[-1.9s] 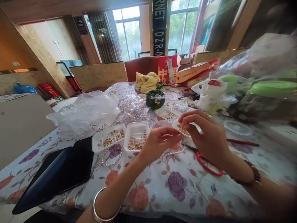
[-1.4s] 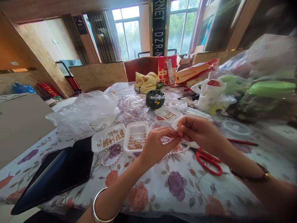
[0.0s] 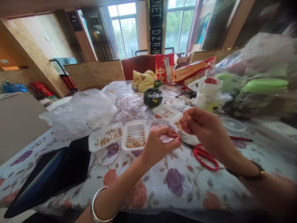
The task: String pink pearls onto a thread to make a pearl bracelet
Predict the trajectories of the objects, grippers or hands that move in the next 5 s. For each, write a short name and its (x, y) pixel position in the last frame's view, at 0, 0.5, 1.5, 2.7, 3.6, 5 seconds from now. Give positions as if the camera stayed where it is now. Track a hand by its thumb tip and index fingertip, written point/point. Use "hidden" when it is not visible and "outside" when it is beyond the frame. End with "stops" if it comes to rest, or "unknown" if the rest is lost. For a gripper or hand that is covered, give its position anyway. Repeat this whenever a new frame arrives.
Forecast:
pink pearl strand on thread: (174, 145) (174, 147) (179, 153) (178, 155) (178, 154) (169, 152)
left hand: (181, 139)/(177, 142) (184, 139)/(177, 144) (184, 136)/(183, 136) (185, 140)/(184, 138) (182, 137)/(183, 132) (175, 129)/(175, 130)
right hand: (182, 115)/(185, 123) (184, 112)/(188, 120) (180, 115)/(183, 122) (187, 111)/(187, 120) (182, 113)/(183, 119) (181, 128)/(177, 118)

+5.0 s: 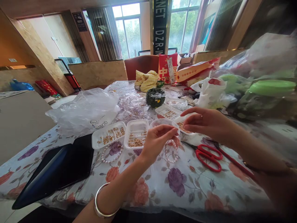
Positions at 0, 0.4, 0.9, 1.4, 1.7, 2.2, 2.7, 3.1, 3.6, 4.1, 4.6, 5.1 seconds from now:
pink pearl strand on thread: (172, 151) (171, 151) (174, 153) (172, 153) (172, 152) (169, 149) (169, 149) (167, 145) (167, 146) (168, 147) (168, 140) (167, 135)
left hand: (178, 129)/(178, 130) (178, 130)/(178, 132) (183, 137)/(184, 140) (178, 133)/(179, 136) (175, 130)/(175, 132) (171, 126)/(172, 129) (171, 126)/(172, 128) (170, 126)/(172, 126) (171, 127)/(173, 127) (173, 128)/(175, 129) (167, 122)/(167, 126) (164, 121)/(164, 128)
right hand: (184, 128)/(180, 118) (184, 128)/(176, 114) (185, 131)/(173, 124) (187, 138)/(176, 129) (192, 141)/(177, 131) (202, 133)/(192, 127) (200, 129)/(192, 126) (186, 133)/(185, 135) (173, 131)/(169, 134) (170, 137)/(167, 135) (172, 130)/(171, 132) (171, 128)/(171, 127)

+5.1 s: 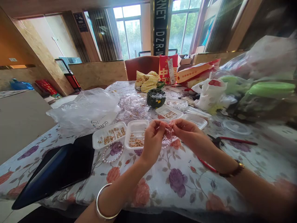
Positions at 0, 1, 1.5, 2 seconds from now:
pink pearl strand on thread: (168, 136) (167, 138) (168, 138) (166, 143)

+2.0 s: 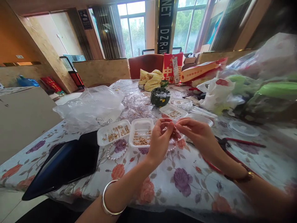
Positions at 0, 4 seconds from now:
left hand: (175, 121)/(173, 122) (182, 143)/(182, 144)
right hand: (177, 126)/(176, 129) (134, 113)/(128, 117)

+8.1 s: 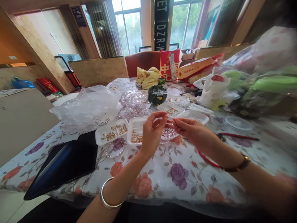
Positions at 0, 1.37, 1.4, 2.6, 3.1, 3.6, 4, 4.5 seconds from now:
pink pearl strand on thread: (166, 134) (168, 134) (168, 134) (167, 139) (167, 142) stops
left hand: (168, 118)/(167, 115) (173, 123)/(173, 121) (173, 123)/(173, 121) (174, 124)/(173, 123) (176, 125)/(175, 126) stops
right hand: (175, 120)/(172, 123) (175, 122)/(173, 122) (175, 122)/(173, 122) (177, 129)/(175, 132) (178, 133)/(175, 136) stops

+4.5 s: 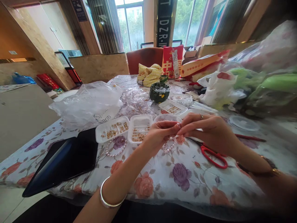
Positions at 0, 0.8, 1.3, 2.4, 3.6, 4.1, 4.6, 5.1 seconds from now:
left hand: (182, 125)/(178, 125) (181, 124)/(178, 123) (181, 126)/(178, 123) (180, 124)/(184, 124) (175, 123)/(175, 119) (175, 123)/(176, 119) (175, 123)/(175, 119) (177, 124)/(177, 120)
right hand: (182, 134)/(178, 137) (182, 132)/(178, 134) (182, 134)/(178, 135) (186, 123)/(185, 120) (180, 134)/(182, 130) (181, 133)/(182, 129) (178, 134)/(181, 130) (179, 131)/(181, 132)

